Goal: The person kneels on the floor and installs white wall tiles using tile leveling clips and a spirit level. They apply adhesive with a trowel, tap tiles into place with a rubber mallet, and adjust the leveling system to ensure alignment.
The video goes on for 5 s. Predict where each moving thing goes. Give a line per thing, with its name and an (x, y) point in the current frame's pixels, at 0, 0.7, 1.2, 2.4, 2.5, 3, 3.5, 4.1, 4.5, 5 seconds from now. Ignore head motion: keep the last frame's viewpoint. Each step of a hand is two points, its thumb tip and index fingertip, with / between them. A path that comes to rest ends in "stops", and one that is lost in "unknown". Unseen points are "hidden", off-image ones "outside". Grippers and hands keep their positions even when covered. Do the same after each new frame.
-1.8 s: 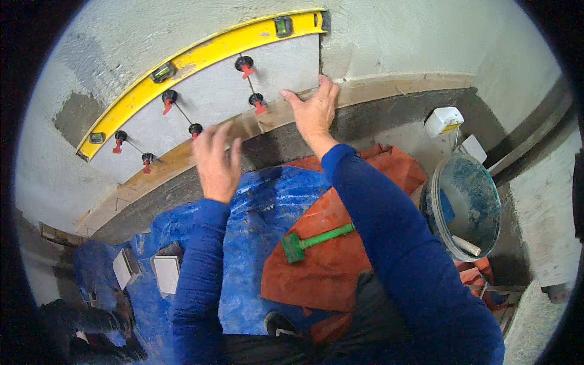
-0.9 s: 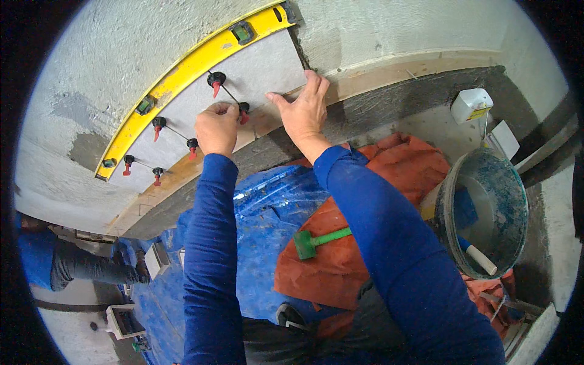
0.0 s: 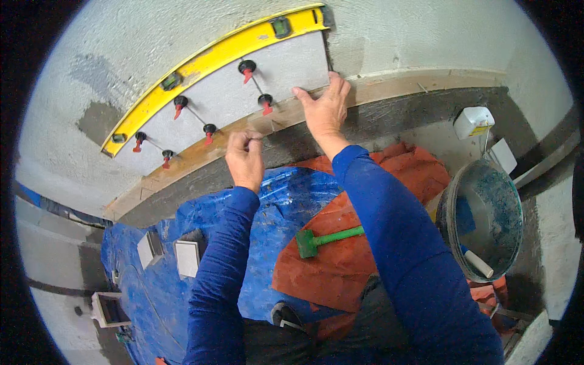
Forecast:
black and red tile leveling clip: (266, 103) (265, 102) (266, 101) (266, 103) (266, 103) (263, 97) (265, 96) (265, 96) (265, 94) (263, 91)
left hand: (253, 138)/(255, 137) (252, 113)/(251, 120) (263, 105)/(269, 116) (260, 103)/(263, 113) (260, 108)/(268, 115) (253, 109)/(263, 113) (258, 97)/(260, 109) (257, 95)/(258, 111) (265, 95)/(267, 103) (262, 92)/(266, 100)
right hand: (294, 91)/(333, 74) (274, 100)/(288, 108) (270, 106)/(273, 118) (266, 110)/(264, 123) (265, 109)/(262, 121) (265, 105)/(263, 118) (267, 103)/(269, 115) (264, 102)/(261, 113) (265, 100)/(270, 109) (265, 100)/(269, 108)

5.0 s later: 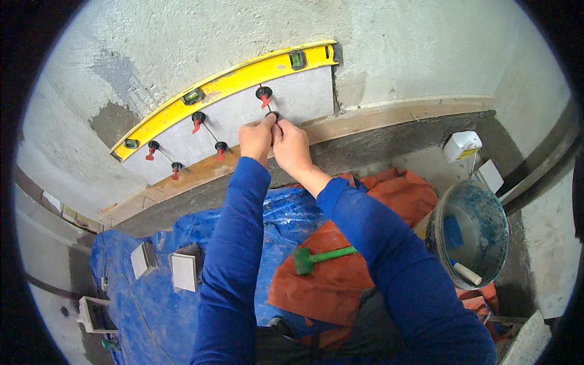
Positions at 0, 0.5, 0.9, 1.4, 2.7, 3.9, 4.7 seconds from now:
black and red tile leveling clip: (275, 116) (271, 111) (272, 109) (281, 126) (282, 128) (277, 120) (276, 120)
left hand: (272, 116)/(274, 124) (254, 138)/(259, 142) (248, 144)/(253, 148) (245, 147)/(250, 150) (276, 131)/(278, 136) (262, 126)/(272, 131) (261, 129)/(270, 131)
right hand: (275, 124)/(277, 131) (271, 118)/(274, 126) (273, 112)/(277, 123) (281, 130)/(286, 138) (281, 135)/(286, 143) (281, 123)/(273, 130) (277, 124)/(272, 132)

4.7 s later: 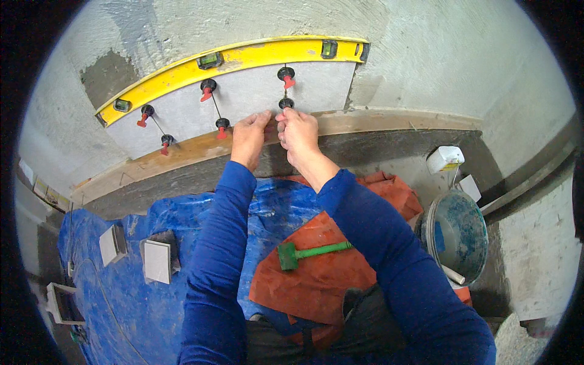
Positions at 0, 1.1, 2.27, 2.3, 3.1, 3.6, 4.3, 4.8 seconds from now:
black and red tile leveling clip: (286, 105) (286, 113) (288, 128) (288, 128) hidden hidden hidden (439, 234)
left hand: (267, 113)/(274, 116) (286, 115)/(288, 124) (278, 125)/(285, 128) (279, 126)/(285, 129) (259, 124)/(265, 117) (238, 123)/(249, 113) (278, 144)/(266, 157) (282, 93)/(256, 109)
right hand: (286, 109)/(279, 117) (288, 120)/(281, 129) (285, 138)/(291, 141) (285, 137)/(291, 141) (438, 240)/(441, 239) (441, 243)/(442, 245) (446, 234)/(449, 234) (443, 234)/(446, 233)

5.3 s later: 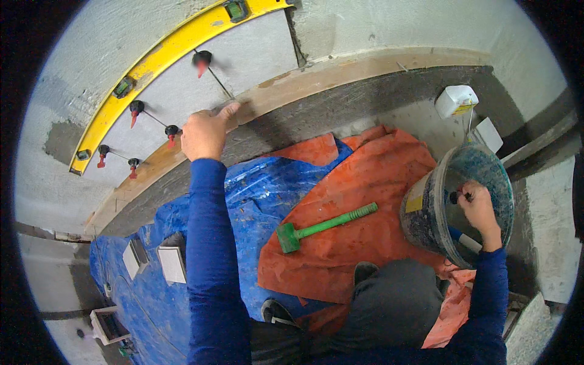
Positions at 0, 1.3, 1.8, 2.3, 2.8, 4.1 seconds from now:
black and red tile leveling clip: (458, 196) (465, 183) (427, 154) (349, 109) (231, 70) (238, 93)
left hand: (243, 106)/(220, 125) (459, 190)/(461, 184) (485, 171)/(479, 170) (384, 136)/(379, 135) (230, 157)/(238, 153) (216, 169)/(224, 165)
right hand: (461, 197)/(465, 196) (477, 179)/(477, 184) (492, 180)/(490, 174) (474, 142)/(475, 141) (237, 76)/(245, 74) (240, 96)/(247, 94)

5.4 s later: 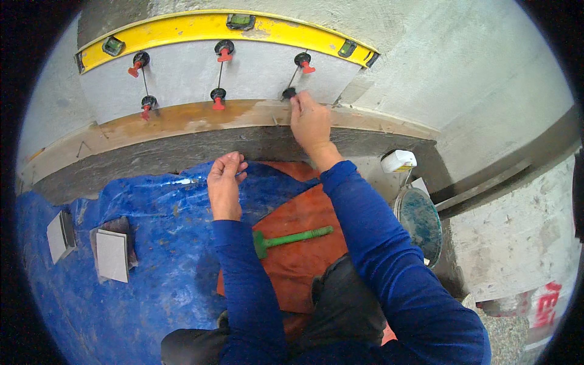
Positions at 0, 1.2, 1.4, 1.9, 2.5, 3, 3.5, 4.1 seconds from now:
black and red tile leveling clip: (289, 94) (294, 84) (299, 77) (290, 106) hidden hidden hidden (348, 170)
left hand: (234, 154)/(236, 154) (232, 154)/(235, 154) (229, 155)/(232, 155) (229, 154)/(232, 155) (253, 165)/(254, 164) (283, 163)/(282, 163) (292, 171)/(291, 172) (339, 168)/(344, 164)
right hand: (291, 102)/(296, 103) (296, 92)/(300, 94) (301, 85)/(305, 87) (295, 111)/(301, 111) (400, 230)/(400, 232) (403, 239)/(402, 237) (420, 231)/(417, 223) (358, 178)/(355, 163)

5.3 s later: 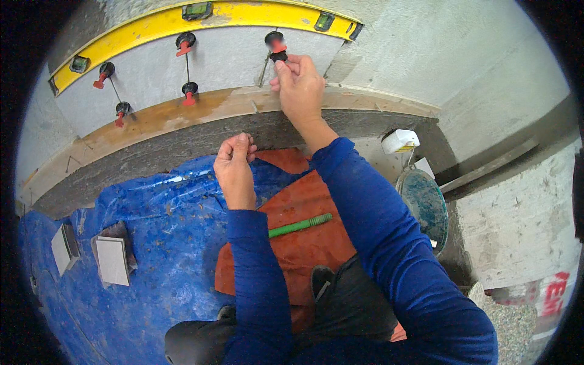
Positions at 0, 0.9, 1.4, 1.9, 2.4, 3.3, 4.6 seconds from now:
black and red tile leveling clip: (279, 57) (263, 92) (301, 65) (290, 72) (324, 77) (301, 81) (299, 82)
left hand: (242, 134)/(247, 138) (234, 133)/(239, 137) (257, 50)/(230, 59) (256, 78)/(226, 88) (238, 104)/(228, 102) (81, 139)/(70, 130) (77, 139)/(70, 128)
right hand: (278, 65)/(286, 61) (264, 96)/(272, 91) (302, 72)/(306, 68) (293, 77)/(295, 72) (322, 84)/(329, 78) (301, 86)/(309, 79) (300, 86)/(307, 79)

